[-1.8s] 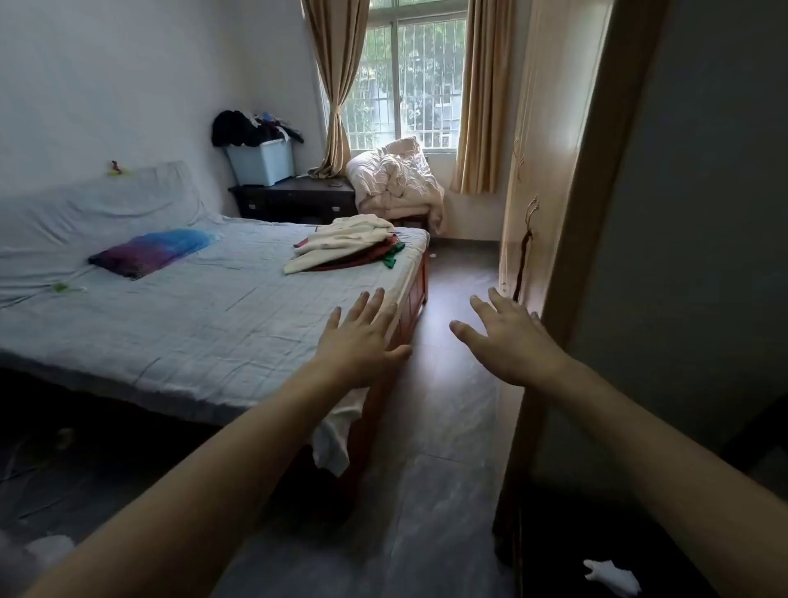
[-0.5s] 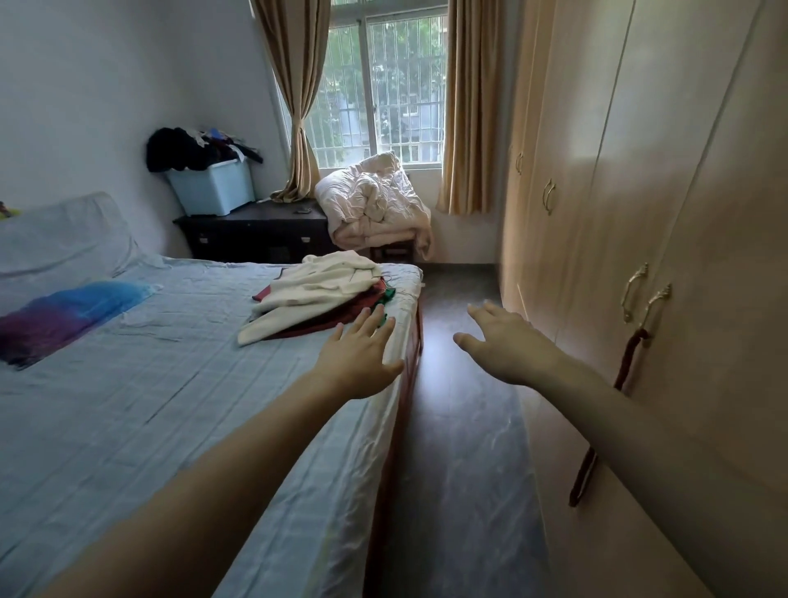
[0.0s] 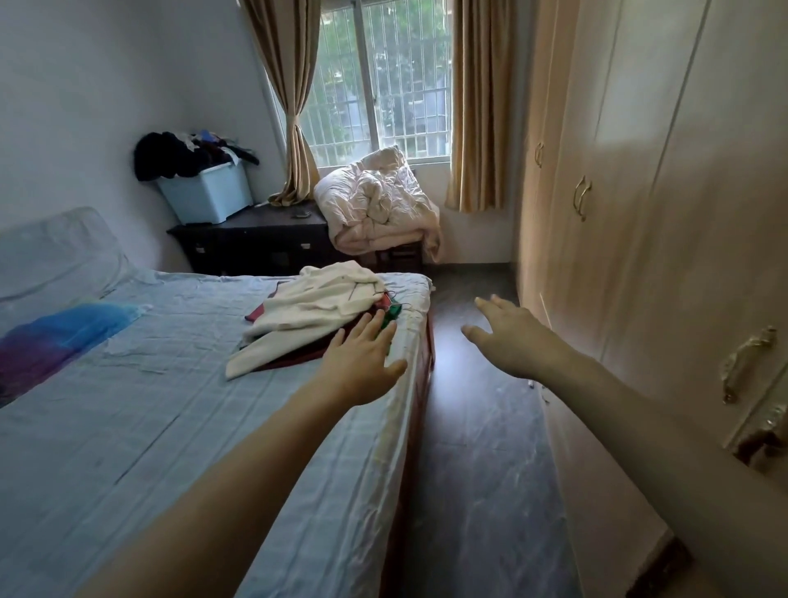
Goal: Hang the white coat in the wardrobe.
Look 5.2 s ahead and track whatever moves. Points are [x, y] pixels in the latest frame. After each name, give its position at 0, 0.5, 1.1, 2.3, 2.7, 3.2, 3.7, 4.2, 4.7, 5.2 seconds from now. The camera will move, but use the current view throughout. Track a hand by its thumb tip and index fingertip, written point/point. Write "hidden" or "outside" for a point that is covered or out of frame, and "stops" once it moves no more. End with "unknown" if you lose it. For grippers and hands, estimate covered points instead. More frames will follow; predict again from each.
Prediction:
left hand: [405, 355]/[395, 314] [398, 280]/[393, 259] [420, 249]/[416, 230] [446, 185]/[439, 178] [436, 178]/[429, 175] [434, 179]/[429, 169] [417, 171]/[410, 162] [380, 171]/[370, 166] [353, 186]/[340, 183] [349, 193]/[337, 191]
right hand: [461, 325]/[477, 294] [445, 262]/[456, 241] [462, 234]/[473, 217] [468, 175]/[471, 164] [455, 171]/[458, 161] [451, 170]/[450, 161] [439, 161]/[434, 149] [396, 158]/[389, 153] [359, 172]/[349, 168] [342, 180]/[329, 178]

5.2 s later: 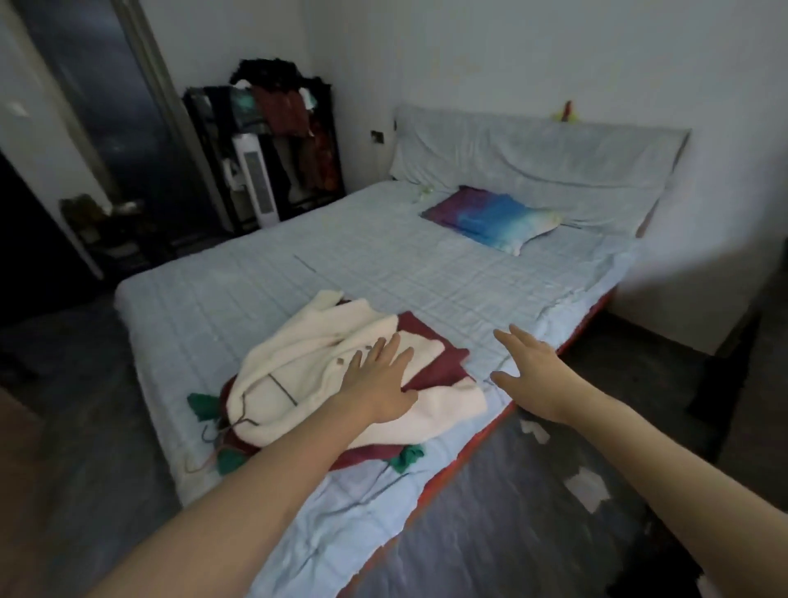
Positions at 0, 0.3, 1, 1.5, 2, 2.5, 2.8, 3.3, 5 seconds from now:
white coat on purple hanger: [332, 364] [332, 364] [332, 364] [332, 364] [332, 364] [338, 358] [330, 344] [329, 320] hidden
left hand: [414, 388]/[410, 342] [329, 407]/[315, 366] [269, 390]/[252, 366] [292, 393]/[268, 383] [319, 424]/[290, 434] [298, 414]/[294, 433] [305, 382]/[304, 393] [311, 341]/[301, 331] unknown
right hand: [490, 373]/[494, 325] [412, 377]/[407, 335] [335, 346]/[325, 324] [326, 349]/[312, 336] [333, 381]/[320, 380] [333, 399]/[330, 400] [308, 377]/[318, 368] [285, 331]/[295, 337] unknown

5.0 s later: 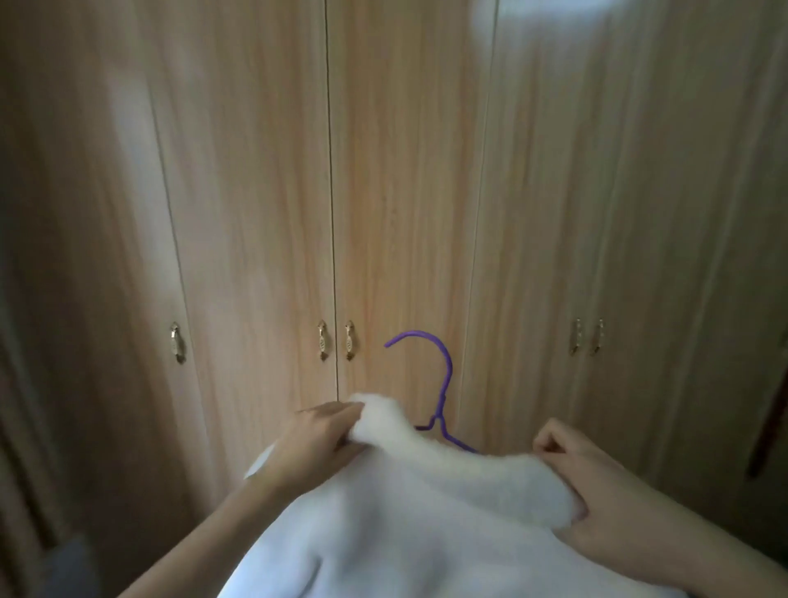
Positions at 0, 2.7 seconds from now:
wooden wardrobe door, right-hinged: [406, 210] [495, 276]

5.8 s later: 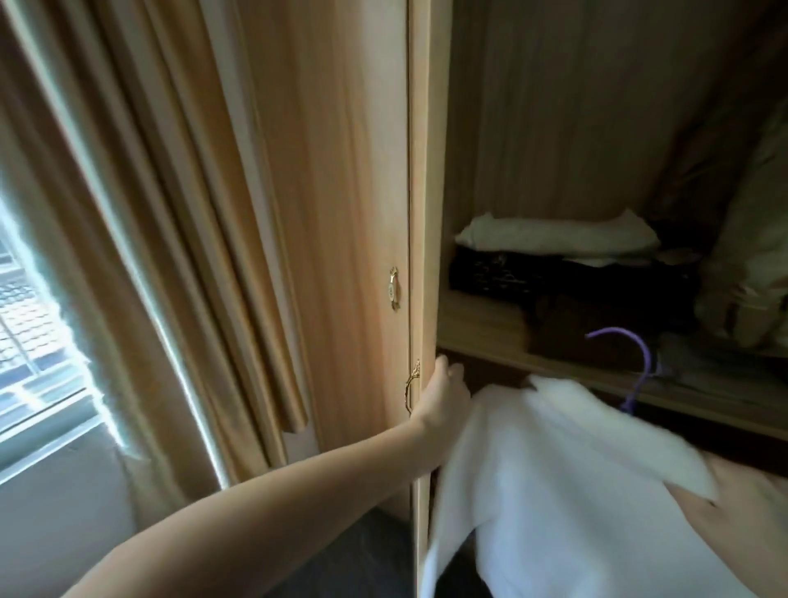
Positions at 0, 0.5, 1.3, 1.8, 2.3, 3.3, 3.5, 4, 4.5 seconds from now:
white coat on purple hanger: hidden hidden [522, 336] [736, 150] outside outside outside outside outside

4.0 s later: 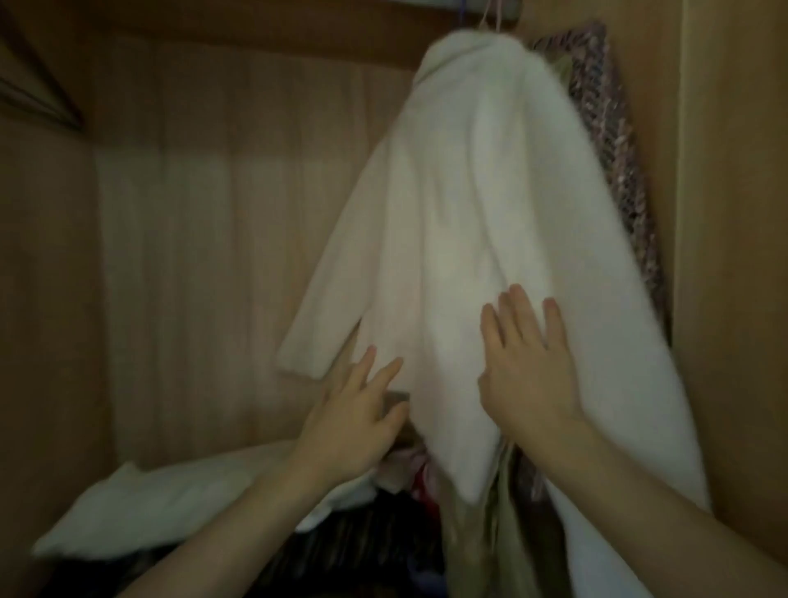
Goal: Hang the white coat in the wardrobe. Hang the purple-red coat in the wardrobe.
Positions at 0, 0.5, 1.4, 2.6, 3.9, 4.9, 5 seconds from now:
left hand: [411, 403]/[402, 354] outside unknown
right hand: [496, 379]/[501, 316] outside unknown

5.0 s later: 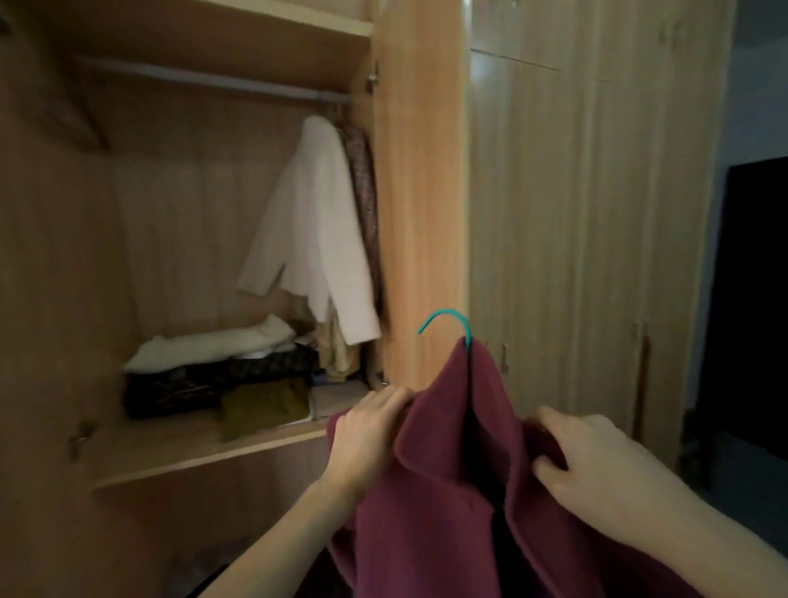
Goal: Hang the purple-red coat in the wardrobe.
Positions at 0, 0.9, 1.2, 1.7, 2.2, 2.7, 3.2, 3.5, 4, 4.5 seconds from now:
purple-red coat on teal hanger: [462, 506] [167, 393] [224, 307] [263, 253] [279, 231] [297, 202] [309, 208] [299, 220] [295, 237] [295, 237]
left hand: [415, 423]/[416, 411] [134, 322]/[139, 314] [191, 241]/[197, 233] [268, 233]/[241, 203] [275, 203]/[267, 178] [293, 209]/[286, 192] [305, 245]/[293, 222] [304, 260]/[304, 241] [285, 300]/[286, 280] [293, 337]/[294, 312]
right hand: [532, 462]/[537, 451] [262, 343]/[248, 316] [267, 257]/[265, 235] [288, 187]/[289, 184] [282, 166]/[284, 161] [307, 118]/[314, 117] [307, 134]/[309, 129] [308, 161]/[311, 143] [313, 256]/[318, 237] [312, 336]/[320, 318]

